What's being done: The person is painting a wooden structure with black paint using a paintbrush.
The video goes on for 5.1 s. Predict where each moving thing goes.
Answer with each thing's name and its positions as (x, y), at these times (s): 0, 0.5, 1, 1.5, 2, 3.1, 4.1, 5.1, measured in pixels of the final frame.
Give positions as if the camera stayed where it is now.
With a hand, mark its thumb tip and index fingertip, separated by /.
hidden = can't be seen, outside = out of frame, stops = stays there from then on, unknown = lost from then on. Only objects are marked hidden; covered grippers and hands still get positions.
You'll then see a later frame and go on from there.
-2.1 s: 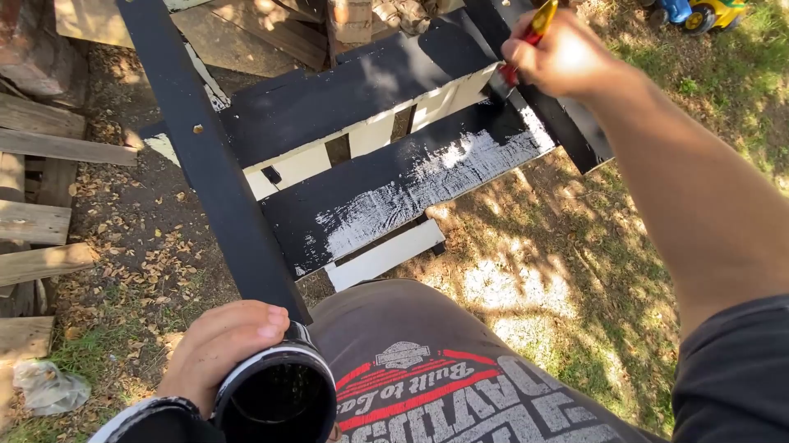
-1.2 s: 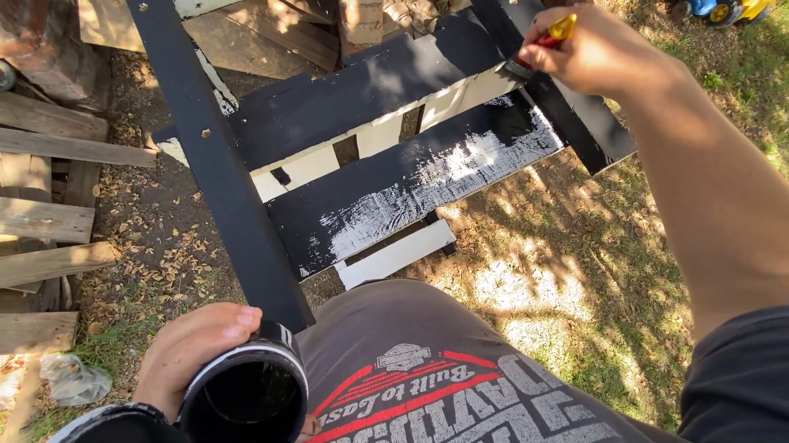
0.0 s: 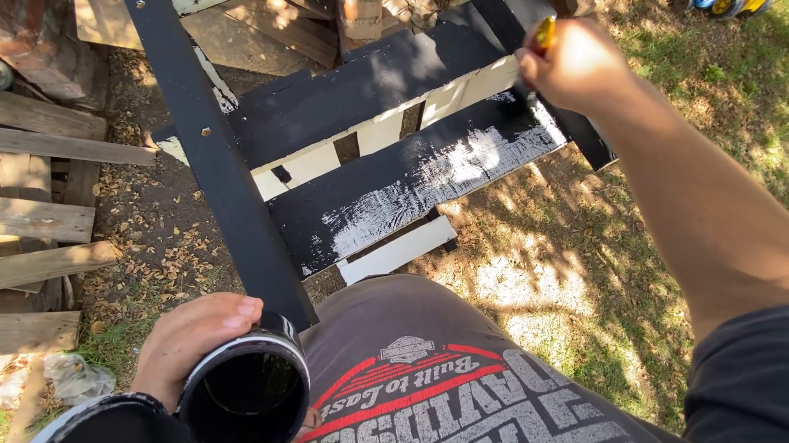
red and yellow paintbrush: (536, 59) (543, 54) (539, 52) (539, 66) (526, 119) (550, 92) (581, 69) (570, 72)
black paint can with hinged lid: (245, 381) (233, 379) (239, 375) (236, 374) (232, 367) (293, 379) stops
left hand: (315, 414)/(249, 320) (310, 404)/(234, 318) (317, 402)/(240, 312) (311, 405)/(236, 308) (307, 388)/(236, 306) (313, 369)/(314, 314) (297, 369)/(303, 315) (307, 367)/(310, 308)
right hand: (520, 61)/(530, 73) (538, 45)/(557, 66) (527, 45)/(543, 64) (525, 76)/(525, 82) (519, 118)/(506, 128) (539, 99)/(540, 105) (575, 69)/(570, 80) (562, 80)/(560, 90)

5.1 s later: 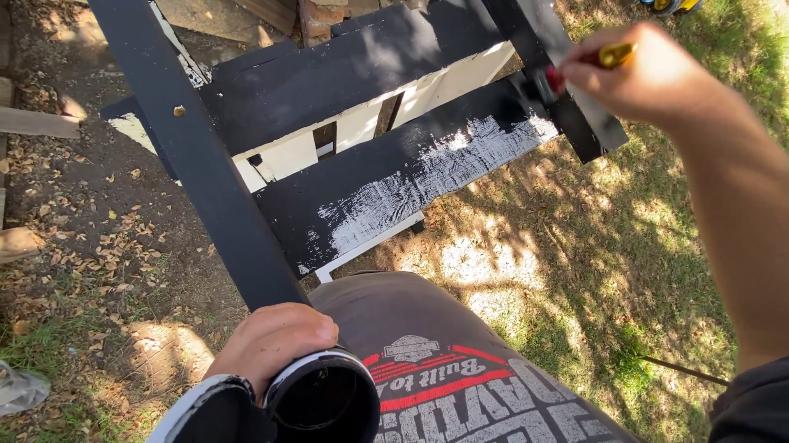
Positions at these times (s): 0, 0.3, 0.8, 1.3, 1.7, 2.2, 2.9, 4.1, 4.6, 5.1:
red and yellow paintbrush: (579, 69) (577, 104) (580, 118) (579, 146) (579, 162) (542, 118) (506, 138) (517, 159) (433, 183) (440, 173)
black paint can with hinged lid: (322, 397) (319, 394) (315, 390) (328, 385) (332, 384) (358, 376) (323, 339) outside outside outside
left hand: (338, 390)/(332, 323) (341, 383)/(331, 314) (339, 383)/(328, 310) (347, 381)/(346, 305) (338, 389)/(347, 305) (353, 410)/(358, 306) (369, 366)/(329, 282) outside/(208, 376) outside/(146, 377) outside/(116, 386)
right hand: (571, 77)/(566, 87) (561, 107)/(560, 126) (570, 127)/(566, 134) (571, 157)/(586, 174) (562, 163)/(575, 187) (531, 119)/(529, 133) (490, 135)/(491, 154) (509, 157)/(514, 152) (415, 186)/(424, 191) (424, 177)/(429, 176)

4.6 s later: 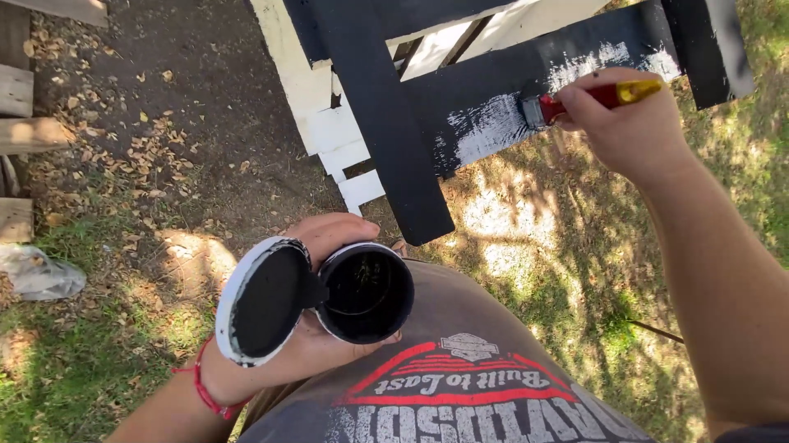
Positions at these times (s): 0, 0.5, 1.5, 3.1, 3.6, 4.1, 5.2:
red and yellow paintbrush: (582, 102) (587, 93) (604, 73) hidden (543, 316) (512, 324) (517, 295)
black paint can with hinged lid: (364, 293) (343, 298) (311, 298) (427, 254) (437, 251) (444, 265) (479, 269)
left hand: (394, 334)/(370, 234) (375, 343)/(352, 237) (352, 344)/(322, 233) (439, 289)/(421, 196) (458, 302)/(441, 197) (458, 310)/(440, 208) (469, 315)/(449, 217)
right hand: (562, 102)/(565, 110) (569, 95)/(570, 97) (592, 68)/(594, 79) unknown

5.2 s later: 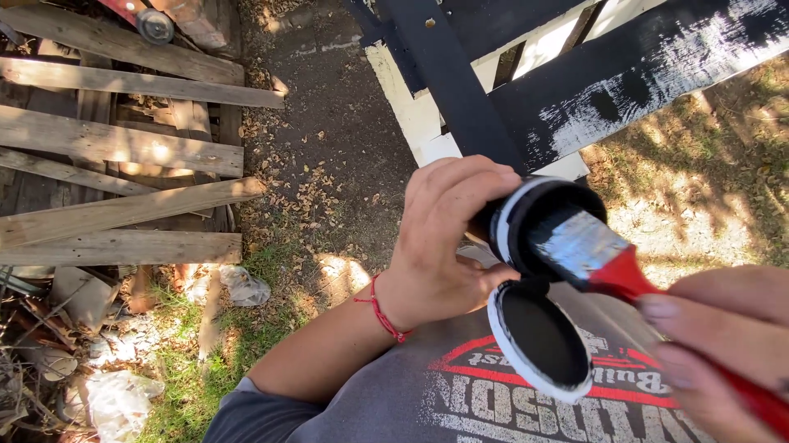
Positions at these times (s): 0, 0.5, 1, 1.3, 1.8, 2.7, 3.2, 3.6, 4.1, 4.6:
red and yellow paintbrush: (635, 285) (752, 197) (668, 316) (618, 295) (641, 275) outside (777, 63) (686, 61) outside outside
black paint can with hinged lid: (540, 225) (526, 201) (527, 216) (537, 233) (538, 239) (481, 185) (411, 217) (405, 215) stops
left hand: (534, 267)/(509, 184) (536, 243)/(499, 160) (527, 271)/(493, 185) (539, 279)/(503, 201) (524, 287)/(504, 200) (512, 233)/(448, 154) (428, 255)/(378, 191) (416, 258)/(378, 187) (422, 258)/(371, 190) (423, 259)/(376, 192)
right hand: (672, 359)/(647, 301) outside (698, 400)/(714, 392) (624, 363)/(621, 298) (715, 321)/(679, 279) outside (770, 71)/(770, 64) (668, 76)/(662, 74) outside outside

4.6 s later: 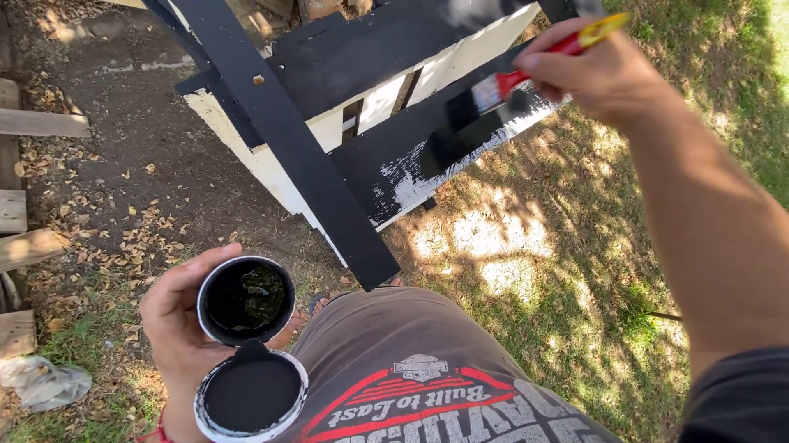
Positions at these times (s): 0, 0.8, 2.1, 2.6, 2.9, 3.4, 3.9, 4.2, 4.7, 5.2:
red and yellow paintbrush: (533, 69) (530, 63) (599, 40) (544, 52) (508, 55) (504, 73) (489, 121) (480, 154) (473, 179) (431, 199)
black paint can with hinged lid: (245, 302) (238, 312) (223, 320) (217, 325) (213, 329) (208, 335) (214, 341) (209, 340) (222, 336) (216, 339)
left hand: (274, 342)/(206, 273) (291, 334)/(204, 276) (280, 334)/(196, 279) (274, 340)/(170, 291) (274, 338)/(169, 291) (268, 355)/(150, 308) (253, 386)/(170, 307) (244, 375)/(154, 310) (256, 374)/(167, 306) (257, 387)/(161, 308)
right hand: (526, 66)/(524, 74) (517, 66)/(515, 78) (607, 23)/(608, 34) (531, 52)/(528, 58) (490, 51)/(498, 64) (491, 60)/(499, 73) (479, 131)/(477, 145) (472, 147)/(477, 155) (458, 181)/(461, 188) (414, 206)/(419, 218)

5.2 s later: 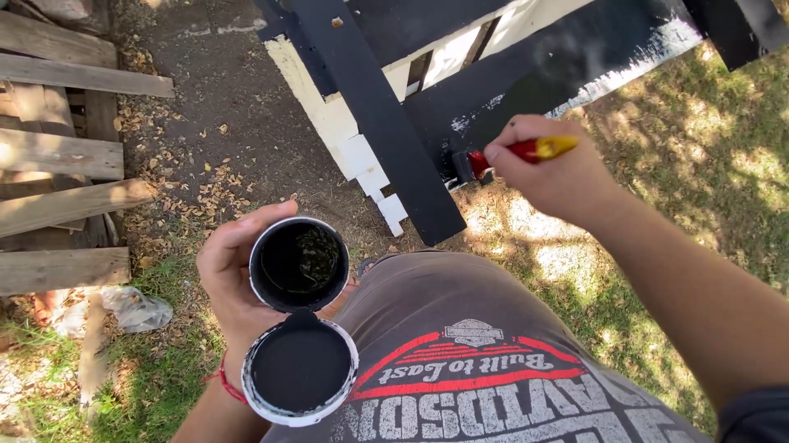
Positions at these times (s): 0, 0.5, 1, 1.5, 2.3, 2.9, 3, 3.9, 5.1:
red and yellow paintbrush: (508, 155) (599, 47) (553, 65) (508, 90) (553, 79) (477, 161) (504, 140) (498, 167) (514, 192)
black paint can with hinged lid: (298, 266) (289, 272) (277, 278) (287, 273) (290, 261) (283, 266) (285, 269) (288, 267) (329, 240)
left hand: (332, 315)/(253, 231) (318, 305)/(243, 241) (308, 313)/(229, 244) (333, 308)/(236, 237) (316, 302)/(245, 228) (317, 295)/(234, 233) (312, 290)/(235, 235) (323, 310)/(238, 230) (384, 260)/(292, 197)
right hand: (488, 162)/(493, 175) (586, 43)/(585, 65) (532, 66)/(536, 77) (487, 84)/(494, 91) (545, 64)/(546, 72) (464, 171)/(477, 185) (485, 149)/(496, 163) (481, 170)/(490, 186) (498, 184)/(512, 210)

